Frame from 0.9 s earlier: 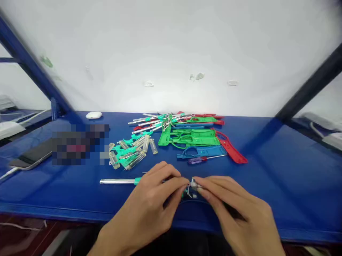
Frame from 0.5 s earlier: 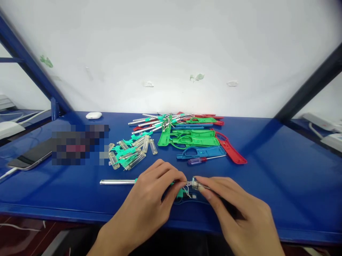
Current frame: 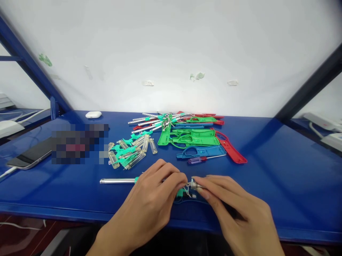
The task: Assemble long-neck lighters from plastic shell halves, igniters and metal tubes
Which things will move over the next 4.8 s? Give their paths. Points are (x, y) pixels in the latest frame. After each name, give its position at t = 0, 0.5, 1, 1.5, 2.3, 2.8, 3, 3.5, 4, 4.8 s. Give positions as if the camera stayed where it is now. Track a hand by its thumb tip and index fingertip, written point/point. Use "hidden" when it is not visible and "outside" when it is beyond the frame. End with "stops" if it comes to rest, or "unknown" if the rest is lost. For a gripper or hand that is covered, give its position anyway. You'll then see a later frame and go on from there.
left hand: (179, 183)/(188, 186) (179, 182)/(187, 186) (180, 181)/(189, 186) (175, 183)/(188, 186) (180, 180)/(189, 186) (180, 181)/(190, 179) (171, 183)/(184, 174) (179, 192)/(191, 186) (180, 195)/(193, 190) (181, 197)/(193, 195)
right hand: (205, 189)/(193, 183) (203, 189)/(191, 182) (206, 187)/(194, 184) (203, 189)/(191, 182) (206, 188)/(194, 183) (205, 186)/(195, 181) (210, 185)/(198, 179) (214, 185)/(199, 182) (212, 189)/(199, 184) (217, 195)/(200, 190)

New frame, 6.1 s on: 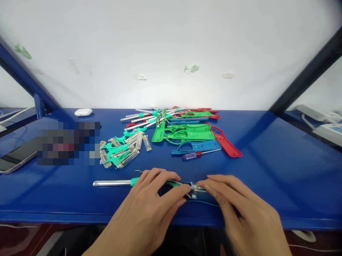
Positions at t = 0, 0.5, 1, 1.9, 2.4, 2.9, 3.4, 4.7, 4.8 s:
left hand: (175, 195)/(193, 188) (176, 195)/(192, 192) (166, 188)/(180, 165) (140, 183)/(157, 178) (137, 185)/(156, 183) (133, 188)/(168, 182) (135, 188)/(166, 184) (132, 190)/(168, 184) (132, 190)/(169, 182)
right hand: (222, 187)/(201, 186) (221, 188)/(200, 187) (210, 190)/(202, 178) (187, 196)/(175, 185) (189, 196)/(173, 182) (185, 198)/(176, 188) (185, 198)/(178, 178) (197, 191)/(193, 181) (203, 193)/(194, 187)

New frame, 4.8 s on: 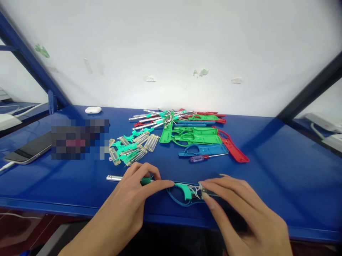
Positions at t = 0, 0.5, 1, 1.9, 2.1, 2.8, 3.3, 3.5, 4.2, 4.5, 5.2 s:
clear lighter fuel tank: (211, 191) (211, 194) (210, 193) (212, 196) (211, 197) (213, 198) (216, 199) (216, 199) (216, 199) (217, 199) (219, 200)
right hand: (212, 195)/(203, 189) (213, 201)/(198, 194) (216, 203)/(201, 198) (214, 194)/(202, 196) (215, 198)/(201, 198) (222, 200)/(205, 193) (214, 217)/(206, 203) (217, 216)/(206, 203) (218, 216)/(204, 201) (219, 215)/(204, 199) (210, 224)/(193, 198)

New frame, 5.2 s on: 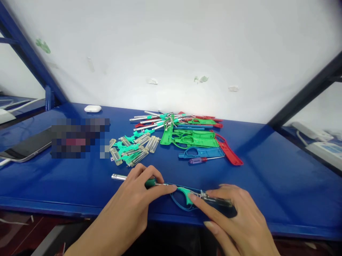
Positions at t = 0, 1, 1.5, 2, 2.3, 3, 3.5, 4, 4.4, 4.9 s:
long-neck lighter with blue shell and metal tube: (180, 192) (175, 189) (174, 190) (174, 190) (172, 189) (177, 191) (176, 191) (181, 187) (180, 183) (172, 194)
blue plastic shell half: hidden (203, 153) (226, 150) (217, 190) (197, 194) (199, 197) (199, 198) (205, 196) (202, 194) (195, 201)
left hand: (140, 192)/(179, 188) (151, 188)/(169, 179) (152, 187)/(168, 172) (153, 188)/(166, 168) (159, 191)/(169, 169) (159, 190)/(175, 182) (156, 185)/(176, 185) (147, 184)/(177, 179) (155, 174)/(183, 168) (155, 193)/(167, 195)
right hand: (208, 221)/(193, 198) (213, 155)/(203, 150) (235, 159)/(221, 145) (215, 201)/(216, 178) (202, 205)/(197, 182) (202, 207)/(196, 185) (201, 204)/(192, 186) (199, 201)/(198, 182) (198, 200)/(195, 190) (193, 209)/(191, 196)

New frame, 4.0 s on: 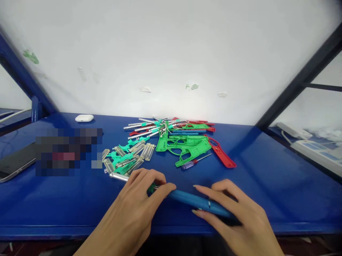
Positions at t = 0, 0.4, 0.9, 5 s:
long-neck lighter with blue shell and metal tube: (179, 196) (177, 191) (170, 204) (75, 163)
blue plastic shell half: (202, 203) (199, 201) (193, 209) (117, 156)
left hand: (144, 195)/(175, 187) (152, 184)/(179, 176) (152, 204)/(165, 206) (86, 160)/(100, 149)
right hand: (197, 208)/(195, 188) (196, 208)/(193, 197) (191, 218)/(189, 204) (177, 206)/(169, 198)

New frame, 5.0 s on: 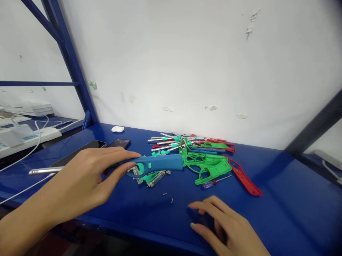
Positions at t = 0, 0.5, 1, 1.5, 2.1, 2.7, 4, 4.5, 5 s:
long-neck lighter with blue shell and metal tube: (126, 166) (132, 170) (149, 184) (158, 208) stops
blue plastic shell half: (152, 164) (159, 169) hidden hidden hidden hidden hidden hidden hidden
small screwdriver with purple handle: (214, 183) (214, 183) (214, 183) (214, 183) (214, 183) (214, 183) (214, 183) (218, 182) (227, 189)
tiny silver screw: (172, 201) (182, 203) (193, 206) (206, 210) (203, 205) (200, 204) (204, 208) stops
left hand: (134, 165)/(140, 157) (142, 167)/(150, 163) (147, 190)/(163, 187) (148, 215)/(170, 211) (147, 216)/(172, 209) (147, 215)/(171, 210) stops
right hand: (197, 223)/(189, 214) (173, 200)/(170, 199) (202, 187)/(202, 193) (204, 200)/(213, 220) (202, 205)/(213, 223) (200, 204)/(204, 217) (216, 185)/(210, 181) (216, 184)/(210, 178) (234, 186)/(236, 169)

